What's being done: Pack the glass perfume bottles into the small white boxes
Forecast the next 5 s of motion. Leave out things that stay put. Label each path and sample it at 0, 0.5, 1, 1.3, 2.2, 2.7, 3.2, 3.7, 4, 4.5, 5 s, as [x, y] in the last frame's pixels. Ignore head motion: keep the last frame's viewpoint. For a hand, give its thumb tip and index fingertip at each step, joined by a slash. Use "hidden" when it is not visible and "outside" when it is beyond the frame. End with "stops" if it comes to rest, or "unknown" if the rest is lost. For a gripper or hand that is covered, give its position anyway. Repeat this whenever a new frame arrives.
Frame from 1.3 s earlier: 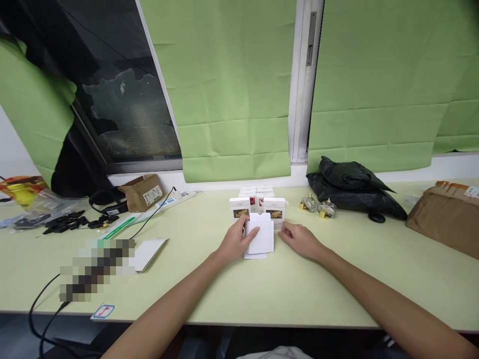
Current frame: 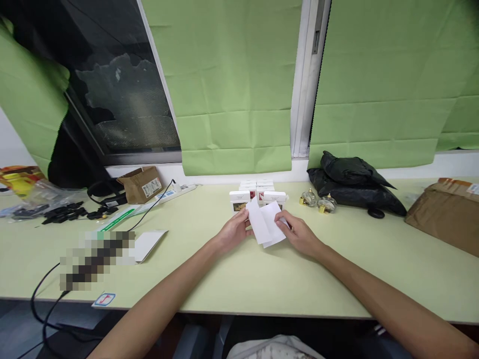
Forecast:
stack of white paper cards: [266, 223] [266, 221] [264, 219] [260, 218] [269, 229] [274, 221] [267, 240] [269, 231] [271, 229] [272, 232] [273, 223]
small white box with gold picture: [239, 202] [239, 202] [239, 202] [239, 202] [240, 201] [247, 207] [253, 211] [250, 217] [251, 218] [256, 217] [257, 218]
left hand: [250, 208]/[258, 206] [255, 213]/[259, 209] [266, 229]/[258, 207] [267, 230]/[262, 214] [250, 214]/[243, 204] [244, 213]/[243, 204] [242, 216]/[253, 211] [246, 219]/[255, 212] [251, 223]/[254, 215] [253, 226]/[251, 223] [253, 226]/[254, 222]
right hand: [280, 221]/[277, 222] [276, 225]/[277, 225] [282, 218]/[277, 205] [276, 223]/[270, 218] [274, 226]/[269, 216] [281, 223]/[278, 215] [280, 244]/[273, 239] [281, 238]/[272, 232] [284, 235]/[277, 228] [284, 233]/[281, 227] [286, 224]/[283, 219]

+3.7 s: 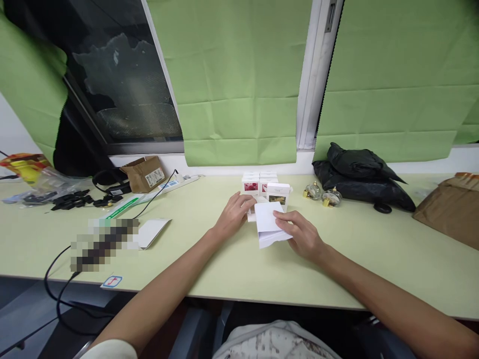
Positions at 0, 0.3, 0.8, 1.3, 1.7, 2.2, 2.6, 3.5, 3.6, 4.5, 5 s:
stack of white paper cards: [271, 223] [274, 221] [274, 224] [276, 215] [278, 214] [275, 217] [274, 221] [270, 221] [267, 221] [267, 218] [275, 206]
small white box with gold picture: [252, 208] [253, 210] [258, 209] [259, 210] [259, 210] [261, 214] [263, 217] [267, 217] [267, 219] [267, 225] [273, 215]
left hand: [248, 211]/[258, 203] [253, 214]/[256, 207] [255, 217]/[253, 215] [255, 218]/[256, 214] [254, 216]/[257, 217] [256, 219]/[260, 218] [257, 223]/[263, 223] [255, 221]/[261, 218] [256, 221]/[261, 219] [255, 221]/[257, 221] [258, 222]/[249, 200]
right hand: [284, 230]/[275, 224] [286, 227]/[280, 220] [287, 225]/[283, 219] [289, 216]/[286, 211] [292, 214]/[288, 206] [285, 217]/[281, 210] [283, 217]/[280, 213] [279, 221]/[275, 219] [277, 223]/[274, 220] [273, 231]/[272, 225] [284, 219]/[282, 211]

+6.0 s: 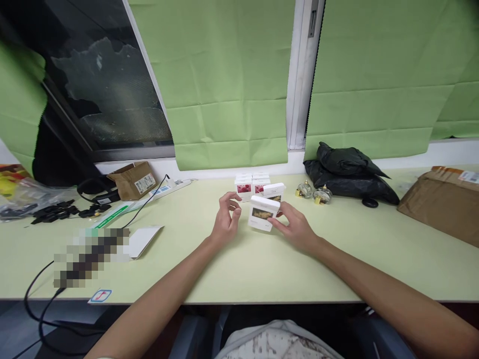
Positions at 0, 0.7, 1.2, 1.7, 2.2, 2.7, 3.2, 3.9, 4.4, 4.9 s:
stack of white paper cards: [144, 241] [144, 241] [144, 241] [144, 241] [144, 241] [144, 241] [171, 235] [269, 237] [266, 225] [252, 215]
small white box with gold picture: [263, 213] [256, 222] [227, 196] [238, 200] stops
small white box with gold picture: [274, 192] [274, 192] [273, 200] [274, 199] [272, 202] [272, 202] [272, 201] [271, 201] [272, 195] [272, 195]
left hand: [239, 208]/[236, 195] [254, 221]/[254, 213] [236, 200]/[229, 193] [244, 213]/[235, 199] [241, 222]/[230, 209] [173, 228]/[159, 227] [178, 238]/[171, 230] [279, 253]/[267, 232] [271, 243]/[265, 214] [259, 213]/[247, 195]
right hand: [271, 220]/[270, 211] [277, 223]/[266, 218] [277, 211]/[284, 191] [278, 208]/[286, 192] [276, 210]/[280, 198] [276, 212]/[278, 203] [274, 214]/[276, 202] [274, 220]/[281, 196] [282, 204]/[292, 191] [264, 235]/[260, 214]

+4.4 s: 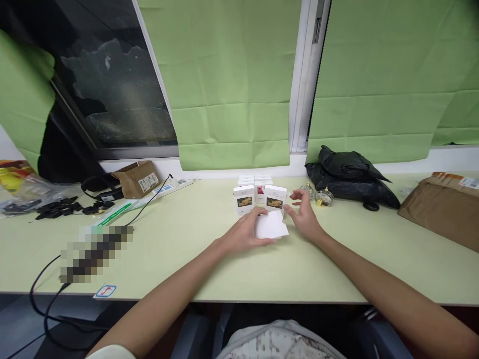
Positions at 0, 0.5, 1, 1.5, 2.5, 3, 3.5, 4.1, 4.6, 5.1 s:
stack of white paper cards: [271, 225] [258, 215] [260, 215] [260, 215] [258, 214] [259, 212] [258, 215] [265, 217] stops
left hand: [274, 243]/[268, 215] [263, 214]/[250, 196] [257, 210]/[250, 196] [253, 209]/[252, 204] [245, 202]/[251, 197] [254, 206]/[252, 198] [248, 205]/[248, 209] [245, 209]/[246, 212] [247, 209]/[248, 210] [248, 210]/[254, 205]
right hand: [285, 205]/[295, 193] [267, 236]/[263, 215] [270, 230]/[269, 213] [281, 218]/[272, 211] [267, 239]/[266, 207] [268, 236]/[267, 208] [269, 240]/[268, 207] [272, 230]/[271, 205] [273, 227]/[270, 205] [273, 226]/[270, 206]

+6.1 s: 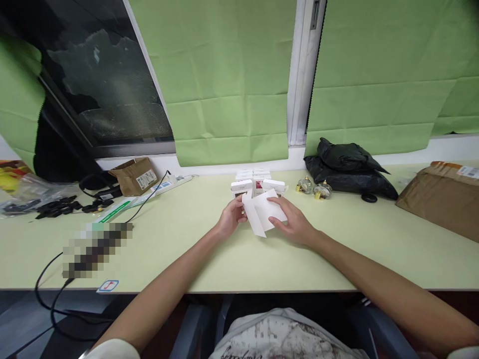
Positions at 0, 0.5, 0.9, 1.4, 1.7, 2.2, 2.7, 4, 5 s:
stack of white paper cards: [263, 211] [262, 211] [261, 211] [262, 211] [267, 205] [266, 200] [265, 204] [268, 211] [292, 196]
left hand: [246, 204]/[251, 200] [246, 203]/[251, 201] [244, 200]/[249, 200] [252, 206]/[247, 205] [264, 216]/[254, 195] [261, 209]/[257, 203] [265, 215]/[260, 207] [272, 224]/[269, 204] [267, 214]/[257, 192]
right hand: [271, 219]/[268, 200] [270, 222]/[268, 200] [268, 228]/[267, 199] [271, 217]/[268, 199] [277, 210]/[273, 195] [282, 206]/[280, 186] [274, 210]/[277, 198] [271, 215]/[267, 204] [294, 189]/[293, 187]

